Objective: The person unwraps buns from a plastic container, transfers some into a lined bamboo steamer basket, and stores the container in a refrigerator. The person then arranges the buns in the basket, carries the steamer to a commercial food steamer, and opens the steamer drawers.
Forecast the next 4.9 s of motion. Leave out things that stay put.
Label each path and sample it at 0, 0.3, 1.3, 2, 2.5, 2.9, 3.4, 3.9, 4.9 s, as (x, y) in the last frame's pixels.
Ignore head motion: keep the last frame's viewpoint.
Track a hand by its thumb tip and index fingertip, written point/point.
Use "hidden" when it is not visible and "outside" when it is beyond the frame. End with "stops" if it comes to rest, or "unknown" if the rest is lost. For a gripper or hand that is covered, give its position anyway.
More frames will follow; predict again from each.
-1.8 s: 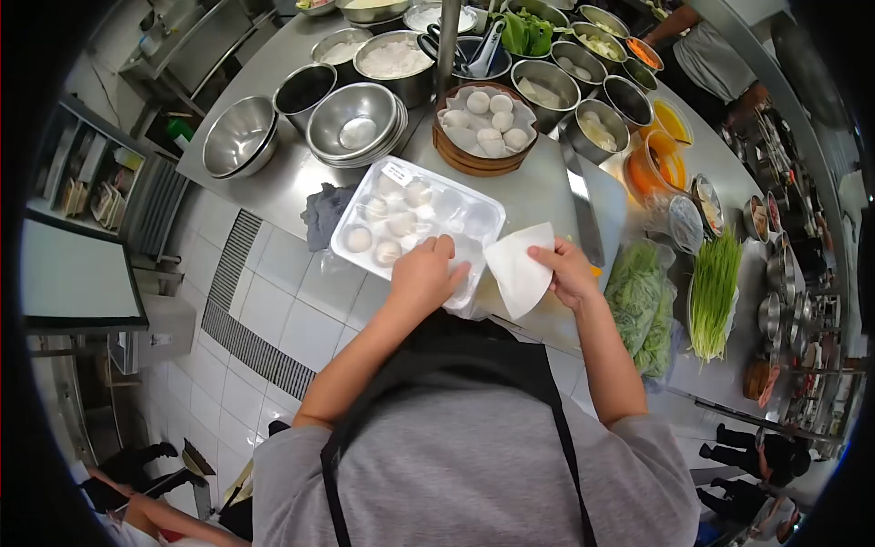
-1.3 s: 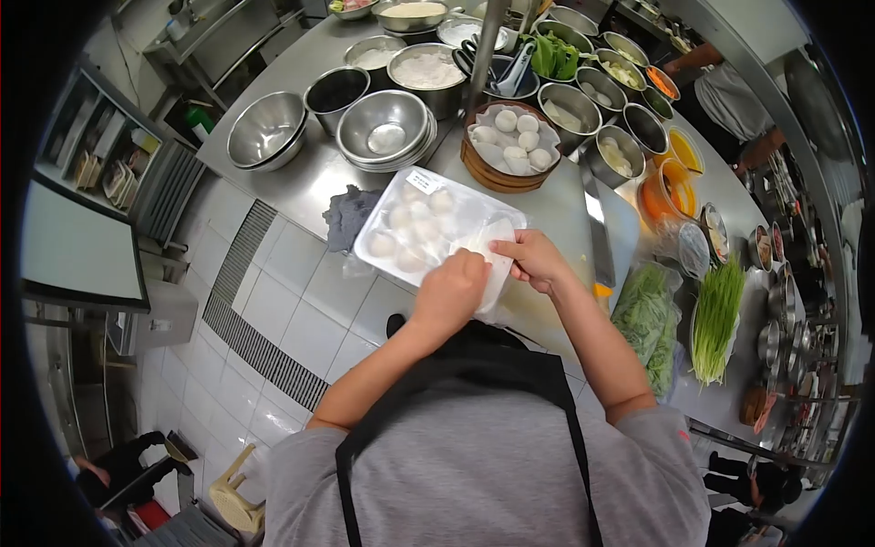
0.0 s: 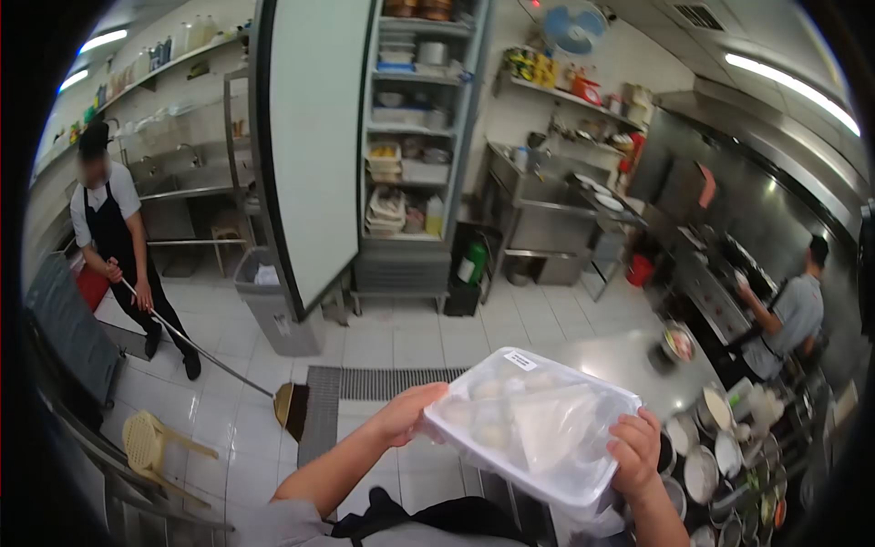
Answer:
plastic container of buns: (533, 427) (469, 222) (415, 90) hidden hidden hidden hidden hidden hidden
left hand: (448, 384)/(463, 392) (345, 280)/(358, 283) (354, 218)/(353, 224) (340, 226)/(338, 233) (250, 332)/(243, 337) (204, 517)/(202, 518) unknown
right hand: (602, 447)/(611, 445) (532, 248)/(529, 228) (419, 92)/(415, 83) (395, 98)/(393, 93) (310, 238)/(312, 231) (215, 369)/(215, 366) unknown

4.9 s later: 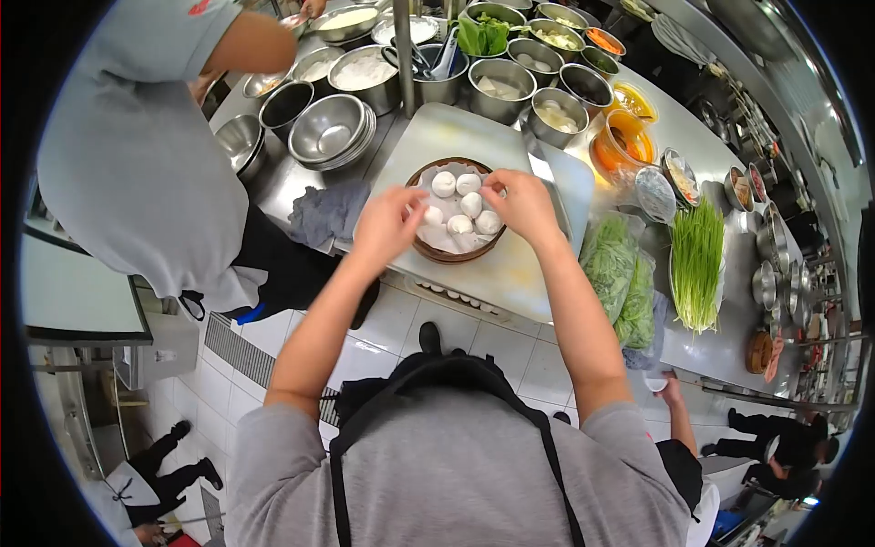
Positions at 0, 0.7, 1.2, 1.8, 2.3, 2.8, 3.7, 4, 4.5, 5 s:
white bun: (472, 205) (472, 205) (472, 205) (429, 205) (449, 207) (454, 201) stops
white bun: (488, 222) hidden hidden (458, 201) (469, 208) (481, 215) hidden hidden hidden (485, 210)
left hand: (428, 208)/(428, 192) (433, 217)/(423, 199) (422, 211)/(425, 197) (415, 199)/(419, 184) (429, 231)/(426, 209) (427, 221)/(422, 195) (434, 228)/(444, 209) (438, 239)/(448, 217) (464, 269)/(473, 253) (422, 225)/(423, 207)
right hand: (482, 192)/(490, 185) (464, 199)/(468, 190) (463, 210)/(467, 194) (461, 212)/(462, 189) (450, 207)/(454, 188) (479, 194)/(482, 183) (461, 241)/(458, 223) (470, 228)/(468, 210) (469, 241)/(461, 224) (491, 220)/(491, 203)

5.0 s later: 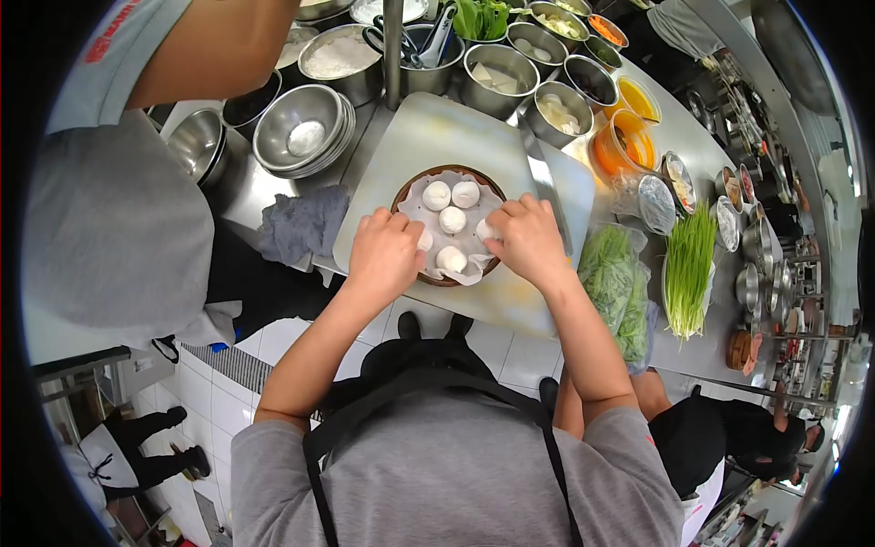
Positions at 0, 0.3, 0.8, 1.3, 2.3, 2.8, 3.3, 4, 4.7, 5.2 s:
lined bamboo steamer basket: (450, 224) (450, 224) (450, 224) (450, 224) (447, 231) (384, 328) (256, 478) (147, 437) (77, 295) (92, 163)
white bun: (436, 196) (440, 196) (433, 195) (427, 194) (419, 208) (343, 329) (244, 494) (139, 443) (70, 290) (87, 158)
white bun: (465, 194) (463, 196) (472, 213) (472, 198) (462, 201) (374, 303) (230, 480) (131, 429) (70, 281) (91, 148)
white bun: (453, 219) (453, 219) (453, 223) (446, 227) (450, 231) (386, 324) (252, 475) (146, 436) (77, 293) (92, 161)
white bun: (424, 239) (418, 239) (418, 239) (418, 239) (419, 255) (374, 375) (272, 507) (151, 459) (71, 312) (81, 177)
white bun: (451, 260) (451, 260) (451, 260) (451, 260) (453, 264) (411, 346) (276, 470) (160, 441) (83, 307) (93, 175)
white bun: (487, 230) (487, 241) (487, 241) (486, 239) (485, 239) (422, 307) (249, 455) (144, 424) (80, 288) (98, 156)
left hand: (416, 249)/(416, 228) (433, 202)/(443, 183) (443, 230)/(450, 211) (416, 203)/(423, 185) (395, 221)/(391, 230) (331, 364)/(338, 367) (257, 514)/(262, 509) (146, 456)/(150, 453) (68, 299)/(73, 300) (83, 165)/(87, 170)
right hand: (493, 241)/(493, 223) (474, 203)/(465, 184) (480, 219)/(473, 199) (495, 228)/(496, 213) (496, 243)/(493, 229) (473, 304)/(471, 295) (300, 449)/(294, 447) (160, 442)/(147, 435) (85, 310)/(80, 298) (95, 179)/(94, 169)

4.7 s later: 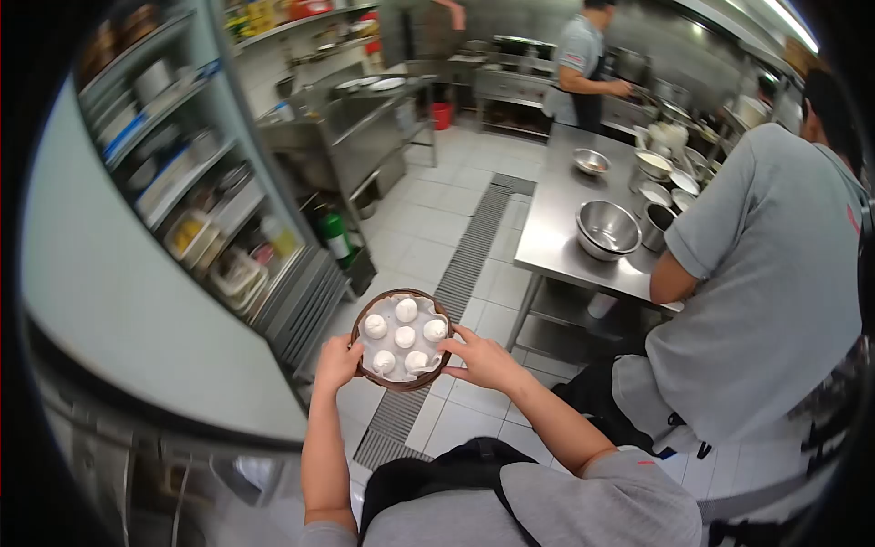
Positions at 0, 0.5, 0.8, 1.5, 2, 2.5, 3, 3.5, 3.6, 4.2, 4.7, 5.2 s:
lined bamboo steamer basket: (402, 339) (408, 186) (421, 137) (474, 89) (475, 67) (478, 50) (470, 40) stops
white bun: (375, 327) (393, 176) (410, 129) (468, 83) (470, 62) (473, 46) (466, 37) stops
white bun: (406, 310) (415, 170) (428, 126) (480, 85) (479, 64) (481, 47) (474, 38) stops
white bun: (405, 336) (410, 187) (424, 139) (476, 91) (477, 67) (480, 50) (472, 40) stops
white bun: (384, 361) (392, 191) (407, 140) (465, 89) (468, 67) (473, 50) (466, 41) stops
white bun: (416, 361) (413, 204) (424, 151) (476, 97) (477, 72) (481, 53) (473, 44) stops
white bun: (435, 330) (430, 187) (439, 136) (484, 88) (483, 65) (484, 46) (475, 37) stops
left hand: (358, 340)/(358, 346) (380, 182)/(380, 194) (381, 135)/(383, 143) (420, 83)/(418, 83) (439, 48)/(439, 47) (441, 33)/(440, 33) (430, 19)/(428, 20) (426, 20)/(423, 21) (424, 20)/(422, 21) (418, 22)/(416, 22) (425, 20)/(423, 20) (432, 19)/(430, 19)
right hand: (448, 365)/(442, 343) (430, 209)/(433, 195) (436, 152)/(440, 143) (480, 94)/(483, 89) (480, 70)/(482, 66) (484, 50)/(485, 47) (473, 41)/(475, 38) stops

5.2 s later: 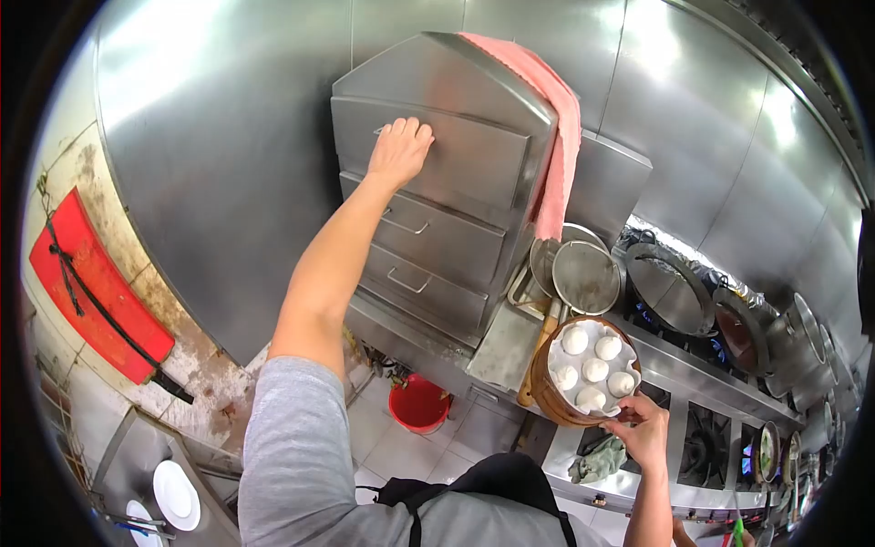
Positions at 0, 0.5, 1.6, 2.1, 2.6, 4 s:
lined bamboo steamer basket: (587, 371) (562, 367) (571, 368) (564, 365) (564, 364) (563, 383)
white bun: (574, 339) (550, 333) (561, 333) (554, 331) (555, 329) (557, 351)
white bun: (608, 347) (581, 340) (586, 343) (583, 342) (581, 339) (584, 360)
white bun: (595, 369) (573, 364) (583, 364) (577, 361) (575, 360) (578, 380)
white bun: (566, 376) (549, 370) (568, 364) (559, 360) (557, 360) (557, 382)
white bun: (591, 399) (573, 392) (589, 390) (579, 384) (576, 385) (576, 404)
white bun: (621, 383) (597, 379) (603, 381) (597, 377) (596, 377) (598, 395)
steel steamer drawer: (424, 150) (438, 135) stops
steel steamer drawer: (421, 230) (404, 234) (325, 333) (366, 277) (402, 235) (423, 230)
steel steamer drawer: (416, 287) (416, 287) (416, 287) (416, 287) (416, 287) (348, 366)
left hand: (431, 139)/(420, 135) (416, 237)/(406, 242) (317, 324)/(312, 346) (371, 262)/(367, 280) (415, 226)/(411, 226) (347, 386)/(341, 390)
right hand: (603, 423)/(618, 407) (585, 417)/(596, 399) (592, 417)/(602, 397) (588, 411)/(595, 393) (584, 411)/(595, 393) (585, 428)/(595, 411)

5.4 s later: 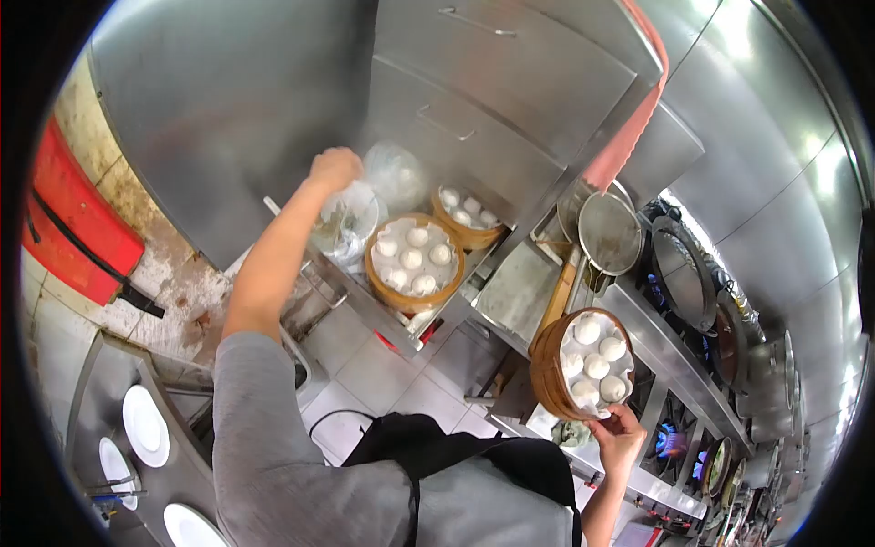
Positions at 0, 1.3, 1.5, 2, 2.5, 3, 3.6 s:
lined bamboo steamer basket: (584, 364) (555, 325) (542, 320) (549, 319) (546, 318) (553, 314) (555, 317)
white bun: (587, 331) (550, 293) (535, 287) (543, 285) (539, 285) (548, 281) (551, 283)
white bun: (612, 347) (580, 307) (568, 301) (575, 301) (571, 299) (578, 295) (580, 296)
white bun: (596, 365) (564, 324) (553, 320) (560, 319) (555, 319) (562, 315) (565, 317)
white bun: (571, 364) (539, 324) (525, 320) (532, 319) (526, 322) (534, 316) (537, 317)
white bun: (584, 392) (558, 348) (546, 345) (553, 346) (549, 349) (555, 343) (556, 344)
white bun: (612, 388) (587, 343) (576, 338) (582, 340) (579, 338) (585, 334) (587, 337)
steel steamer drawer: (342, 284) (318, 313) (314, 314) (324, 322) stops
plastic-wrapped food bundle: (394, 178) (394, 178) (394, 178) (394, 178) (394, 178) (393, 186) (409, 162)
left hand: (353, 170)/(350, 167) (273, 297)/(285, 310) (273, 296)/(285, 308) (300, 226)/(300, 212) (359, 201)/(352, 201) (376, 209)/(363, 195) (399, 146)/(383, 148)
right hand: (587, 421)/(603, 409) (569, 373)/(580, 360) (562, 369)/(573, 357) (567, 373)/(579, 359) (560, 374)/(575, 360) (567, 368)/(579, 356) (567, 369)/(580, 357)

